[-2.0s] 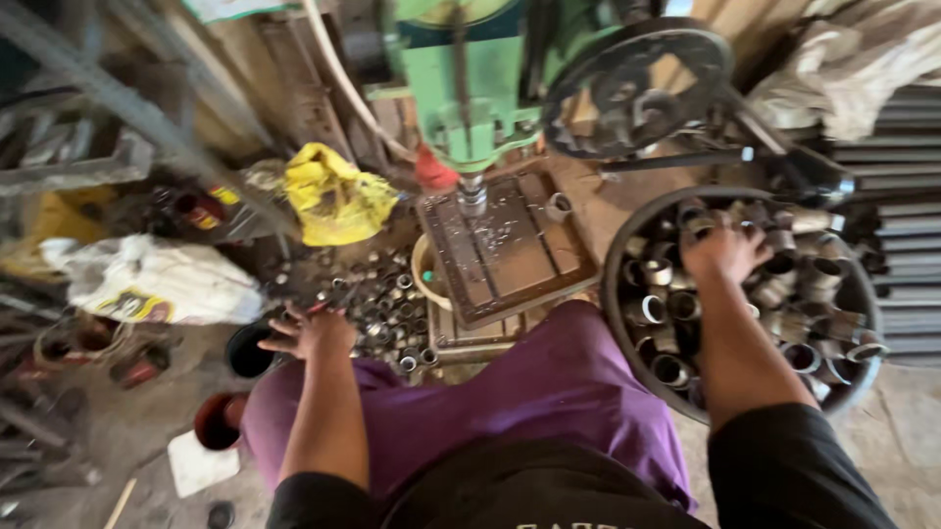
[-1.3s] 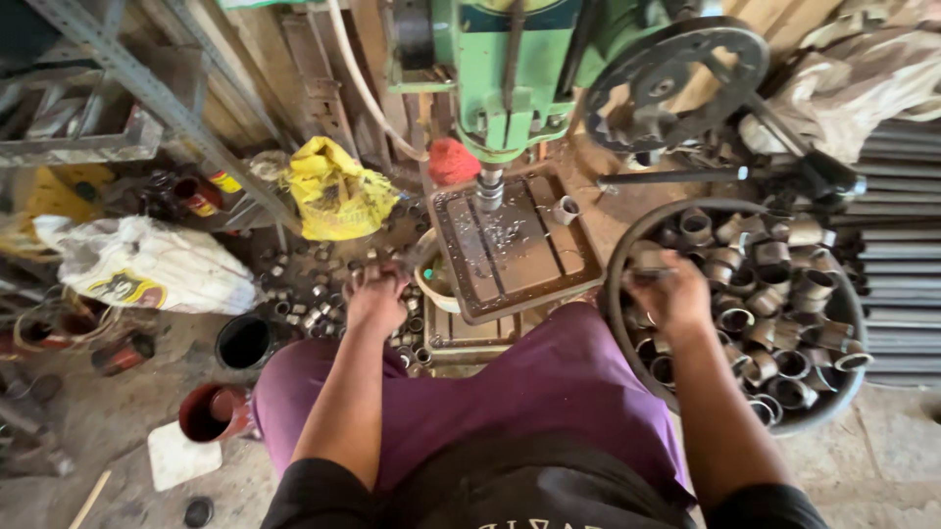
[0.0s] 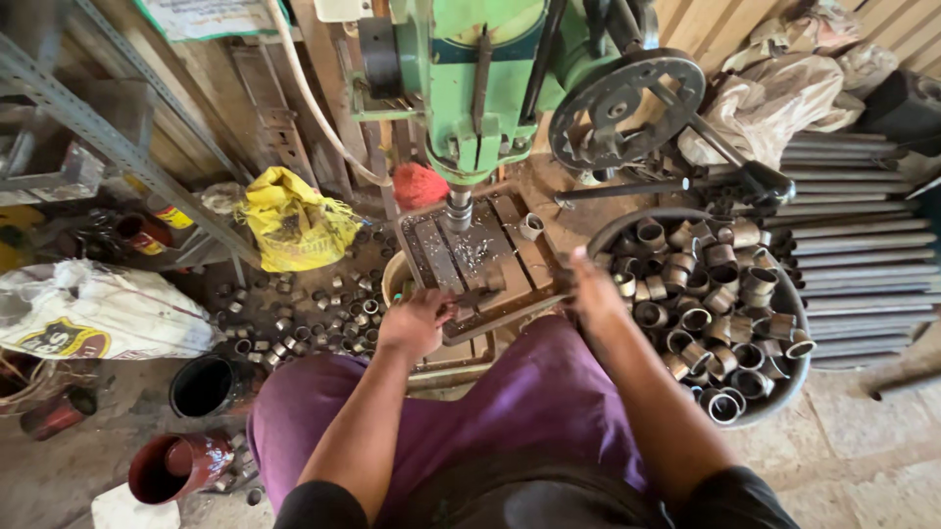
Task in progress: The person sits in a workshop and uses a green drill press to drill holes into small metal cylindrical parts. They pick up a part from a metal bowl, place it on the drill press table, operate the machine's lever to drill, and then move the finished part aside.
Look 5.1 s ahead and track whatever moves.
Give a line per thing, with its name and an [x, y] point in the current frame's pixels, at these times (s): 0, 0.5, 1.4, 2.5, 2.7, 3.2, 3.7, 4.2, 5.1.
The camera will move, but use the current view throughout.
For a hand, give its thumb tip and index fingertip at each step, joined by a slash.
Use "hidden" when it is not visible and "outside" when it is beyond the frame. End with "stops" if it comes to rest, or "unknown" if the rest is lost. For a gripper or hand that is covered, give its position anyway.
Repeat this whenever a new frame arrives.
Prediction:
red-handled pliers: [465, 297] [437, 276] stops
drill press feed lever with black knobs: [738, 162] [739, 151] [683, 175] [657, 185] [657, 184] [654, 184] [648, 180] [638, 181] [637, 166]
small metal cylindrical part: [493, 279] [455, 255] stops
left hand: [449, 311]/[443, 298] [425, 291]/[416, 277] [423, 292]/[415, 282] [419, 292]/[410, 282] [418, 294]/[411, 282] [424, 291]/[412, 283] stops
right hand: [580, 251]/[565, 261] [777, 127]/[783, 115] [672, 196]/[682, 164] [649, 197]/[652, 192] [649, 195]/[654, 191] [645, 192]/[653, 182] [636, 186]/[646, 173] [625, 192]/[630, 192] [728, 93]/[678, 59]

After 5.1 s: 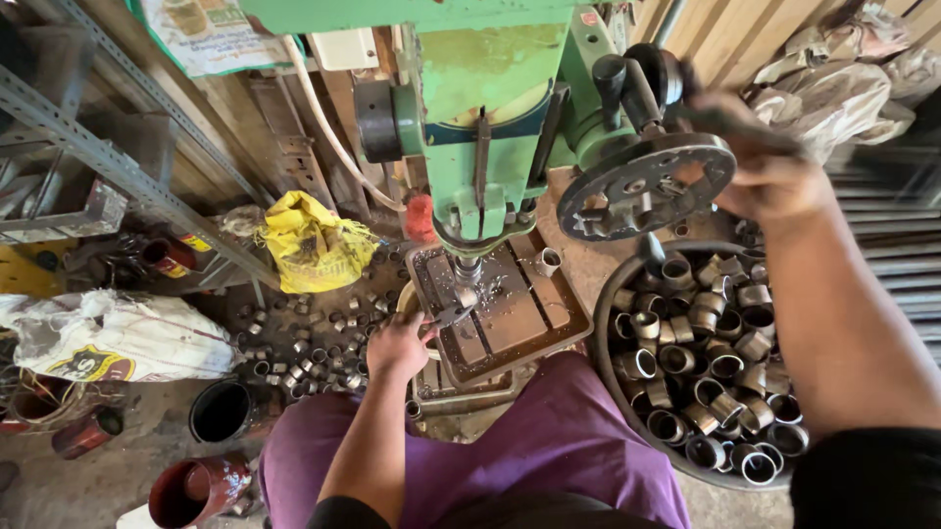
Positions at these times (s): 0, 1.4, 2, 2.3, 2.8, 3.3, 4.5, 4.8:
red-handled pliers: [445, 316] [444, 315] [438, 319] [426, 323] [299, 368] [444, 351] [445, 333] [443, 322]
drill press feed lever with black knobs: [650, 242] [671, 226] [785, 240] [785, 226] stops
small metal cylindrical part: [466, 297] [463, 295] [458, 296] [445, 301] hidden hidden hidden hidden
small metal cylindrical part: hidden hidden hidden hidden [642, 358] [598, 332] [468, 314] [465, 300]
left hand: [433, 329]/[423, 319] [431, 329]/[419, 323] [425, 345]/[414, 320] [400, 350]/[396, 333] [340, 386]/[304, 354] [438, 364]/[455, 349] [437, 348]/[424, 335] [431, 334]/[417, 323]
right hand: [749, 163]/[695, 127] [664, 236]/[684, 198] [774, 275]/[919, 230] [694, 314]/[697, 298] [626, 360]/[637, 348] [605, 325]/[593, 315] [628, 302]/[628, 291] [890, 244]/[799, 243]

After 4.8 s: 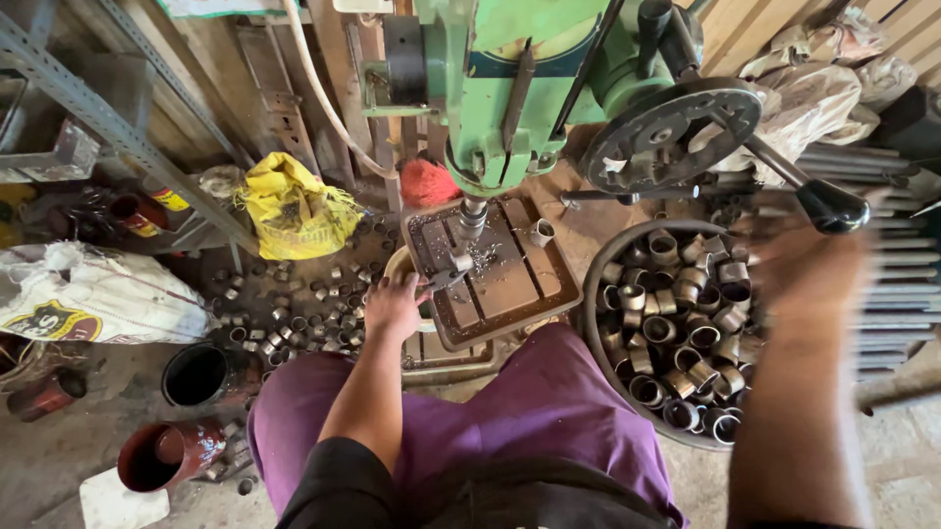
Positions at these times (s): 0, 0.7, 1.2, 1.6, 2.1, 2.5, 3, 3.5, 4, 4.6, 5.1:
drill press feed lever with black knobs: [791, 175] [709, 178] [691, 181] [706, 180] [702, 183] [696, 183] [685, 182] [678, 182] [674, 191] [684, 194] [704, 174]
right hand: [884, 200]/[797, 200] [700, 199]/[697, 170] [675, 203]/[678, 188] [684, 196]/[685, 174] [689, 203]/[698, 178] [679, 201]/[685, 175] [672, 196]/[683, 173] [665, 195]/[677, 175] [712, 97]/[672, 86] [745, 88]/[741, 65] [687, 191]/[698, 154]

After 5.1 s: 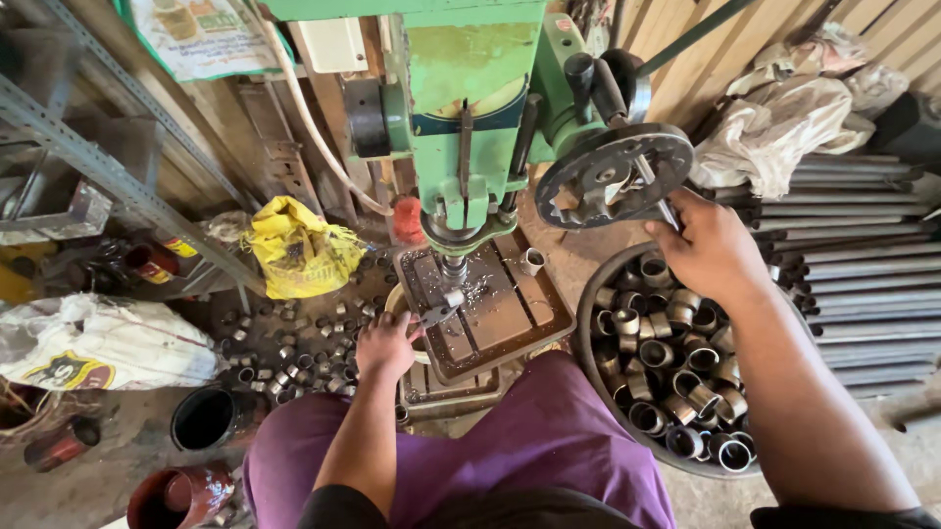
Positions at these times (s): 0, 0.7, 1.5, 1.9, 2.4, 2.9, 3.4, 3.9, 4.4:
red-handled pliers: [434, 314] [432, 319] [415, 317] [360, 334] [381, 344] [465, 359] [475, 362] [481, 362] [440, 324]
drill press feed lever with black knobs: [666, 213] [646, 222] [746, 201] stops
small metal cylindrical part: [453, 297] [452, 300] [437, 294] [383, 314] hidden hidden hidden hidden hidden
small metal cylindrical part: hidden hidden hidden hidden [704, 382] [607, 349] [541, 344] [529, 344] [460, 303]
left hand: [420, 330]/[406, 320] [419, 332]/[407, 326] [393, 343]/[389, 316] [341, 381]/[334, 361] [373, 379]/[374, 357] [459, 376]/[467, 360] [467, 373]/[468, 355] [457, 373]/[460, 364] [425, 338]/[417, 324]
right hand: [651, 229]/[660, 192] [633, 233]/[638, 216] [764, 280]/[860, 237] [706, 367]/[723, 353] [689, 389]/[705, 353] [627, 332]/[603, 334] [557, 321]/[539, 340] [544, 319]/[529, 332] [748, 228]/[693, 219]

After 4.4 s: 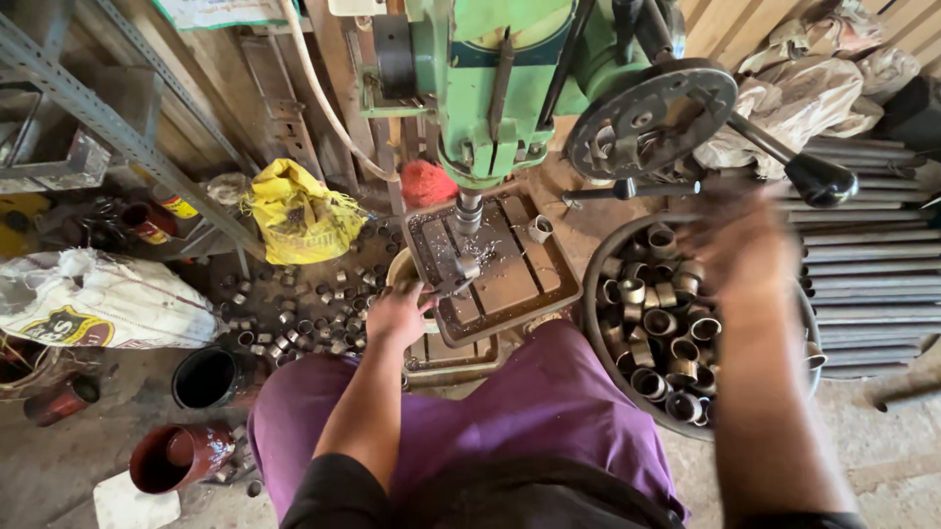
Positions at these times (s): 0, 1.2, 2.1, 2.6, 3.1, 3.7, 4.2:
drill press feed lever with black knobs: [782, 154] [684, 185] [686, 180] [673, 182] [668, 183] [653, 192] [677, 194]
right hand: [771, 189]/[715, 180] [666, 201]/[667, 212] [678, 198]/[681, 221] [667, 192]/[666, 213] [663, 192]/[664, 216] [665, 176]/[660, 190] outside

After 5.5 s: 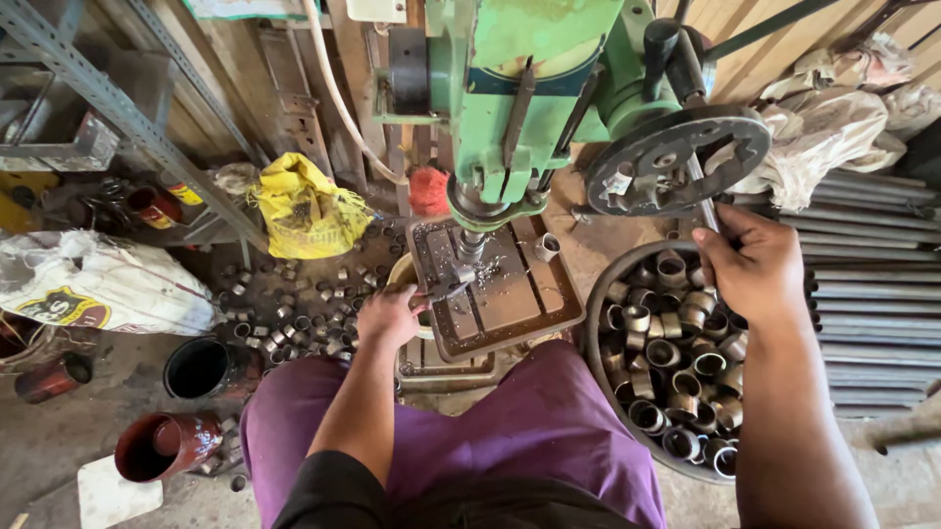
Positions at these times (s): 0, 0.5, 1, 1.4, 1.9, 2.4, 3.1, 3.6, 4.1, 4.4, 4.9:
red-handled pliers: [443, 289] [447, 294] [446, 292] [430, 291] [336, 315] [474, 324] [500, 341] [495, 347] [450, 298] [450, 291] [450, 288]
drill press feed lever with black knobs: [709, 215] [681, 218] [680, 242] [828, 209] [828, 209] [828, 209] [828, 209] [828, 209] [828, 209] [797, 179] [743, 199]
small metal cylindrical part: hidden hidden hidden hidden [698, 388] [680, 353] [552, 334] [541, 337] [472, 280] [471, 273] [471, 271]
left hand: [425, 305]/[416, 296] [427, 307]/[419, 295] [429, 309]/[421, 296] [404, 317]/[399, 299] [342, 348]/[345, 333] [448, 350]/[463, 333] [458, 379]/[480, 361] [455, 374]/[474, 356] [433, 309]/[422, 303] [440, 302]/[428, 293] [440, 301]/[429, 293]
right hand: [697, 232]/[691, 222] [655, 226]/[654, 215] [811, 220]/[934, 159] [836, 296]/[867, 277] [693, 404]/[708, 369] [699, 353]/[688, 333] [563, 361]/[548, 317] [559, 355]/[550, 301] [925, 223]/[860, 210] [816, 181]/[807, 154] [737, 228]/[725, 204]

